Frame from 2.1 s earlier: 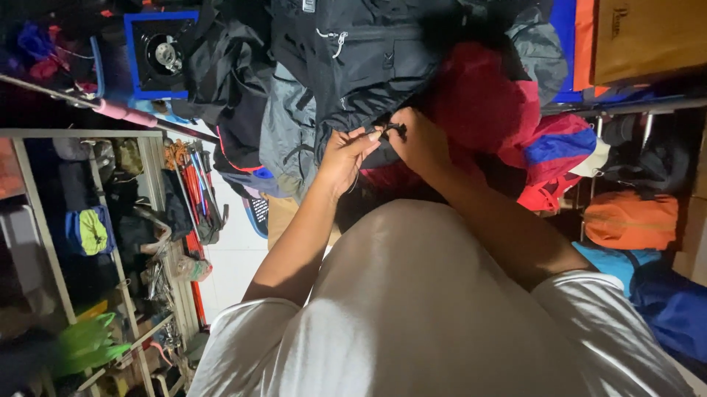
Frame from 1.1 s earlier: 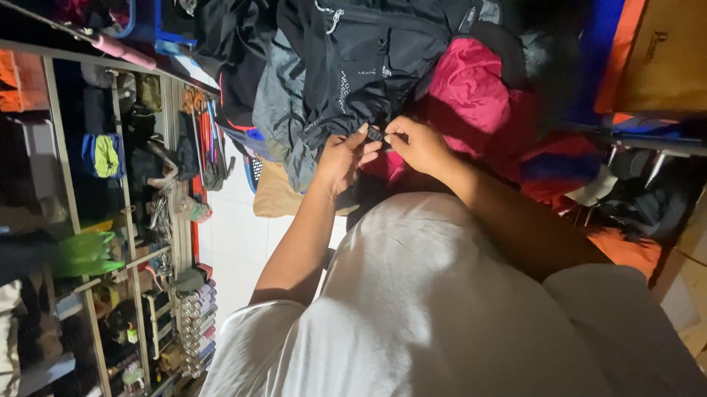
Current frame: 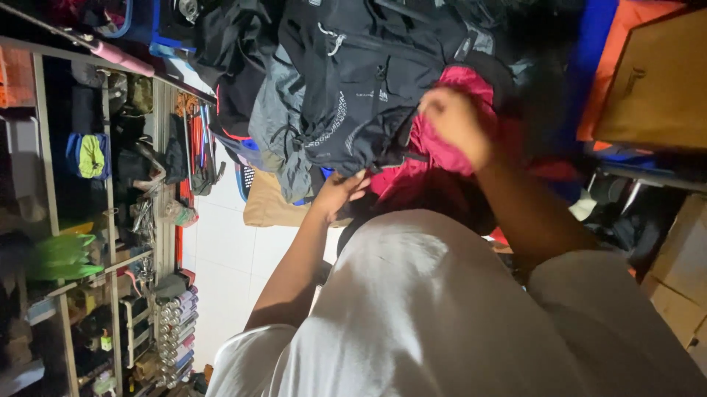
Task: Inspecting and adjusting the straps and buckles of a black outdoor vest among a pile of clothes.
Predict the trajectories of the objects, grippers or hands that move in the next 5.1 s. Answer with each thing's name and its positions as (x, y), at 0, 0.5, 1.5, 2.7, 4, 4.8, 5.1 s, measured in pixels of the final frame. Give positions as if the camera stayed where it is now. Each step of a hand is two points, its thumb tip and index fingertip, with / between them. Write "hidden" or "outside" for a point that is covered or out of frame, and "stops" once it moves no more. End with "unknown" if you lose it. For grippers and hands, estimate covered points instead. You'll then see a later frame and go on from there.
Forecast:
dark running vest with dotted reflective print on hanger: (367, 88) (380, 71) (339, 109) outside outside hidden hidden
left hand: (364, 174)/(359, 167) (285, 219)/(282, 221) (157, 38)/outside outside unknown
right hand: (430, 108)/(423, 103) (456, 36)/(471, 12) (506, 134)/(508, 113) outside unknown

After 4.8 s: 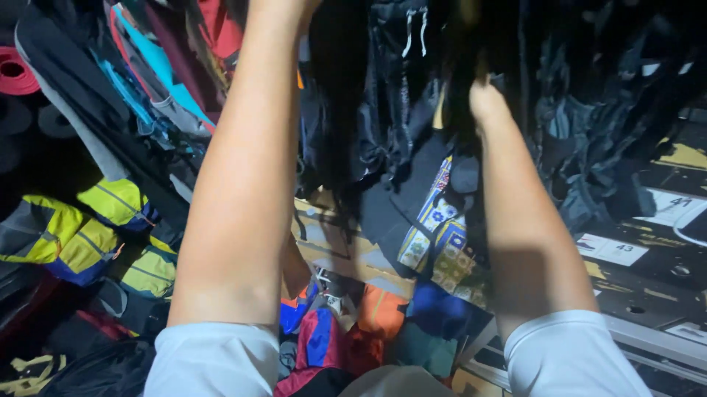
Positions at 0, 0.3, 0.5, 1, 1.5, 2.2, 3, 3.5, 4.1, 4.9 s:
dark running vest with dotted reflective print on hanger: (380, 133) (399, 94) (410, 71) (403, 61) (397, 50) (397, 50) hidden hidden hidden hidden
bunch of dark grey vests on hangers: (574, 110) (585, 99) (597, 98) (611, 93) (611, 93) (550, 98) (607, 122) (573, 128) (508, 137) (516, 162)
right hand: (484, 66)/(470, 92) (469, 78)/(466, 75) (471, 58)/(473, 73) (433, 75)/(442, 81) (463, 225)/(459, 192) (550, 212)/(556, 167) (530, 217)/(530, 173) (424, 197)/(425, 177) (416, 150)/(406, 113) (429, 147)/(438, 137)

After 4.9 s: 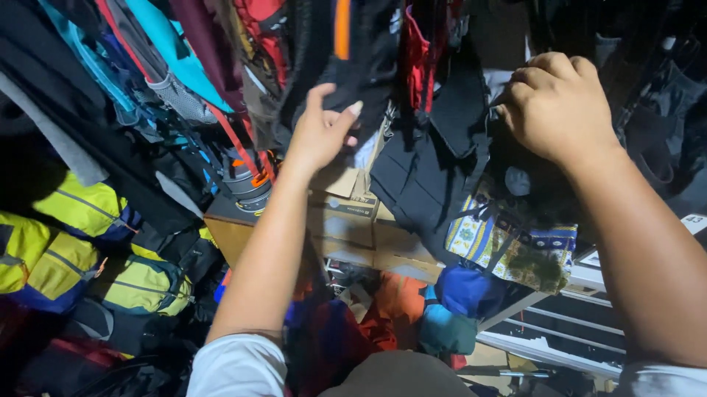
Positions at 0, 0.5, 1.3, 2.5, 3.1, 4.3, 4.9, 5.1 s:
black Seven Summits vest on hanger: hidden (420, 108) (401, 65) outside outside outside outside outside
bunch of dark grey vests on hangers: (619, 99) (642, 64) (669, 45) hidden hidden hidden hidden hidden
left hand: (353, 110)/(331, 88) outside (347, 27)/outside outside outside outside outside outside
right hand: (506, 102)/(516, 89) (513, 80)/(524, 69) (500, 94)/(509, 85) outside outside outside outside outside

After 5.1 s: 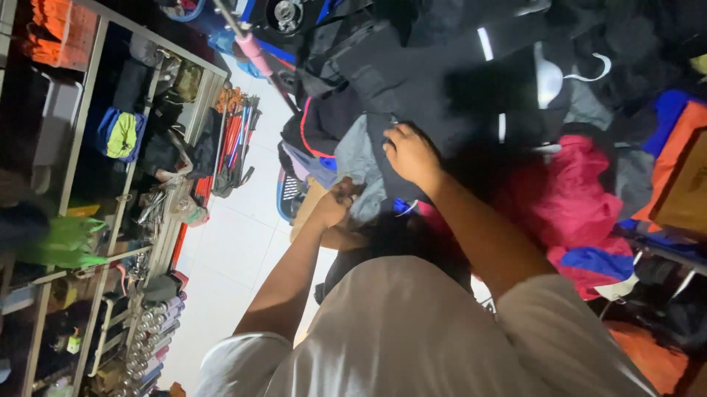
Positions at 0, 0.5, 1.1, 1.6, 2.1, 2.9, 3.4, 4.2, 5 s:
black Seven Summits vest on hanger: (453, 99) (462, 94) (442, 96) (451, 104) (454, 114) (471, 103) (537, 80) (590, 92) (514, 86)
left hand: (350, 197)/(344, 186) (275, 213)/(271, 214) (330, 161)/(334, 151) (386, 151)/(391, 146) (364, 188)/(358, 178) (358, 181)/(355, 177) (403, 135)/(405, 104) (404, 86)/(405, 67) (415, 135)/(417, 136)
right hand: (389, 145)/(387, 133) (406, 130)/(415, 122) (399, 137)/(408, 127) (412, 161)/(412, 149) (536, 94)/(540, 86) (585, 102)/(587, 108) outside outside (428, 173)/(442, 162)

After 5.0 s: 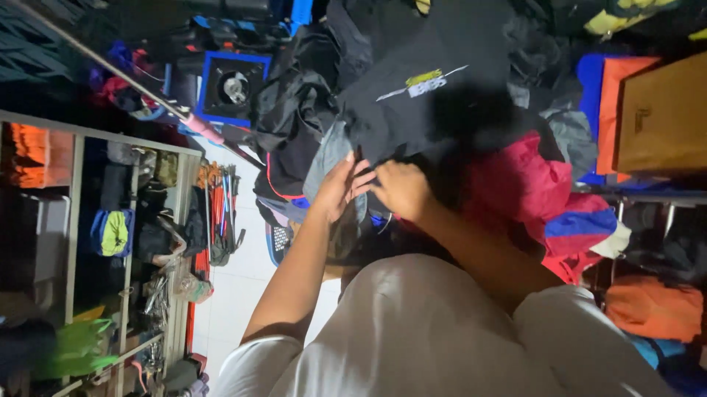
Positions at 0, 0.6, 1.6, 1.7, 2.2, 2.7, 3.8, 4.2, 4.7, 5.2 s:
black Seven Summits vest on hanger: (425, 88) (420, 112) (415, 97) (413, 95) (420, 99) (423, 94) (413, 89) (409, 88) (401, 94) (401, 97)
left hand: (348, 154)/(355, 154) (362, 175)/(362, 174) (359, 163)/(346, 160) (355, 164)/(341, 161) (355, 160)/(344, 160) (370, 180)/(364, 166) (345, 161)/(347, 161) (341, 152)/(332, 166) (345, 144)/(340, 153) (347, 154)/(349, 156)
right hand: (372, 184)/(382, 172) (351, 276)/(352, 264) (483, 177)/(485, 156) (483, 176)/(484, 155) (470, 166)/(479, 153) (375, 182)/(387, 158) (366, 165)/(380, 142) (365, 161)/(370, 153) (359, 160)/(359, 149) (356, 165)/(349, 154)

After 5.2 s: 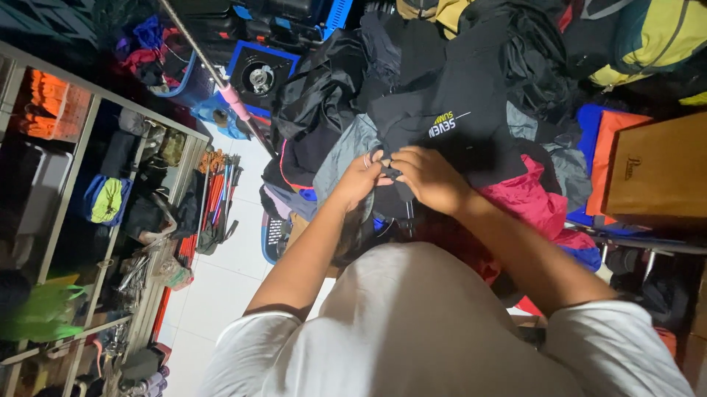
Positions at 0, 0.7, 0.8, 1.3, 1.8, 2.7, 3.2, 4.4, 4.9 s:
black Seven Summits vest on hanger: (447, 119) (449, 122) (448, 123) (447, 125) (447, 128) (443, 131) (448, 134) stops
left hand: (384, 165)/(386, 167) (383, 157)/(384, 159) (384, 157)/(385, 159) (396, 167)/(392, 164) (392, 173)/(385, 161) (360, 178)/(348, 163) (373, 181)/(378, 165) (367, 192)/(357, 188) (364, 191)/(360, 186)
right hand: (398, 176)/(392, 163) (401, 177)/(388, 166) (398, 176)/(388, 166) (408, 163)/(415, 171) (427, 149)/(424, 133) (421, 151)/(421, 149) (402, 178)/(392, 174) (412, 195)/(409, 173) (445, 150)/(445, 147)

